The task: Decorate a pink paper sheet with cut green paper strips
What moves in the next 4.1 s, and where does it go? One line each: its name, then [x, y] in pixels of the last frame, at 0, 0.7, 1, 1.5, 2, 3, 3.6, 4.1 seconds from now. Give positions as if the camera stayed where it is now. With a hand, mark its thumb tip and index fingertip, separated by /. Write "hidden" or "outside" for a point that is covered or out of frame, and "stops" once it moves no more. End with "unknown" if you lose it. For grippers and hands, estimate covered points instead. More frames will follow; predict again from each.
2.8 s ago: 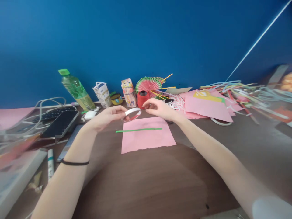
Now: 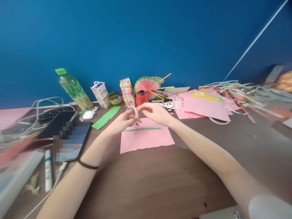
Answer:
left hand: [140, 119]/[141, 113] [140, 120]/[143, 114] [140, 121]/[144, 115] [141, 120]/[144, 114] [145, 121]/[144, 119] [143, 120]/[144, 115] [140, 116]/[137, 116] [138, 116]/[137, 117]
right hand: [144, 111]/[136, 112] [146, 113]/[137, 110] [146, 114]/[138, 112] [142, 113]/[138, 112] [140, 113]/[141, 112] [140, 112]/[140, 111] [143, 106]/[145, 108] [144, 104]/[146, 106]

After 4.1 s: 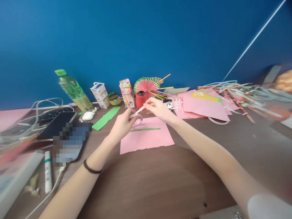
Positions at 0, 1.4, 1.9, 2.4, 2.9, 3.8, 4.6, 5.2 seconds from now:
white double-sided tape roll: [136, 120] [132, 117] [131, 116] [132, 117] [136, 118] stops
black-handled scissors: hidden [164, 112] [173, 107] [166, 115] stops
left hand: [138, 117]/[136, 118] [132, 114]/[131, 113] [131, 115]/[132, 114] [133, 114]/[133, 113] [136, 117]/[139, 115] [136, 117]/[139, 115] [137, 117]/[136, 116] [138, 117]/[136, 116]
right hand: [143, 104]/[145, 107] [171, 116]/[163, 112] [172, 113]/[172, 106] [165, 120]/[162, 120] [164, 120]/[158, 120] stops

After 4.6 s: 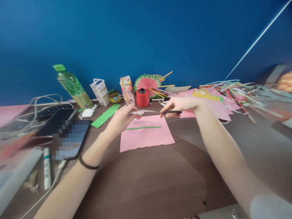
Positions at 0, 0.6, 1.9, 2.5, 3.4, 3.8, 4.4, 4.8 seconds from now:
white double-sided tape roll: [136, 116] [135, 116] [135, 118] [136, 118] [126, 114] [136, 112] [140, 117] [140, 118]
black-handled scissors: [165, 113] [165, 113] [166, 113] [167, 113] [174, 113] [175, 112] stops
left hand: [137, 114]/[137, 114] [138, 115]/[137, 114] [138, 116]/[137, 116] [138, 118]/[138, 117] [127, 109]/[127, 105] [133, 113]/[136, 108] [143, 118]/[140, 115] [140, 115]/[138, 116]
right hand: [165, 119]/[159, 118] [165, 120]/[159, 118] [166, 119]/[162, 120] [166, 120]/[163, 120] [174, 113]/[173, 112] unknown

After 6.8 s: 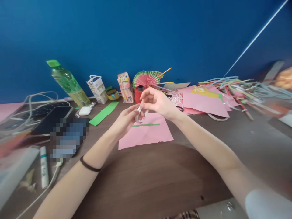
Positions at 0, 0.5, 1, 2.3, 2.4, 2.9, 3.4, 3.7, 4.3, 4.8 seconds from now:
white double-sided tape roll: [141, 115] [137, 112] hidden [113, 115] stops
short green paper strip: [155, 124] [155, 124] [155, 124] [155, 124] [154, 122] [151, 111] [150, 103] [144, 113] [141, 115] [142, 116]
small white piece of tape: [141, 108] [149, 102] [141, 109] [137, 119] [137, 119] [136, 119] [137, 117] [139, 114] [139, 117] [140, 117]
left hand: [140, 112]/[143, 109] [133, 109]/[134, 99] unknown
right hand: [140, 106]/[143, 99] [147, 95]/[148, 90] [145, 103]/[144, 103] [159, 124]/[158, 122] [157, 122]/[156, 120] [154, 111]/[154, 110] [152, 105]/[153, 105] [145, 114]/[144, 113] [145, 115]/[140, 116] [144, 116]/[143, 114]

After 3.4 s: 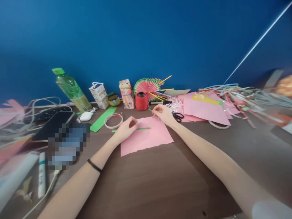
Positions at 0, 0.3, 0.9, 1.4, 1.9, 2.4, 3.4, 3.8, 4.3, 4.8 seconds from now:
short green paper strip: [151, 110] [144, 120] [141, 122] [142, 122] [142, 123] [142, 123] [142, 123] [144, 122] [143, 123] hidden
right hand: [152, 112]/[154, 112] [146, 121]/[144, 120] [145, 122]/[140, 123] [145, 123]/[144, 121] [144, 122]/[144, 121] [143, 123]/[144, 121] [144, 123]/[144, 122] [145, 121]/[145, 121] stops

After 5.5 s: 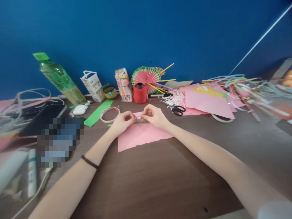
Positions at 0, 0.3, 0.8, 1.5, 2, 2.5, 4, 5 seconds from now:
long thin green paper strip: [136, 123] [136, 123] [136, 123] [127, 121] [113, 133] [137, 123] [117, 136] [116, 139]
small white piece of tape: [139, 118] [139, 118] [137, 119] [139, 112] [143, 106] [142, 111] [140, 115] [137, 116]
left hand: [136, 118]/[133, 121] [136, 119]/[133, 122] [138, 119]/[132, 122] [127, 111]/[128, 109] [136, 120]/[140, 117] [132, 124]/[135, 124] [136, 118]/[135, 120] [138, 120]/[132, 121]
right hand: [142, 117]/[146, 114] [143, 115]/[145, 114] [139, 120]/[140, 122] [144, 112]/[145, 113] [148, 108]/[148, 109] [147, 111]/[148, 111] [145, 116]/[144, 113] [141, 118]/[140, 117]

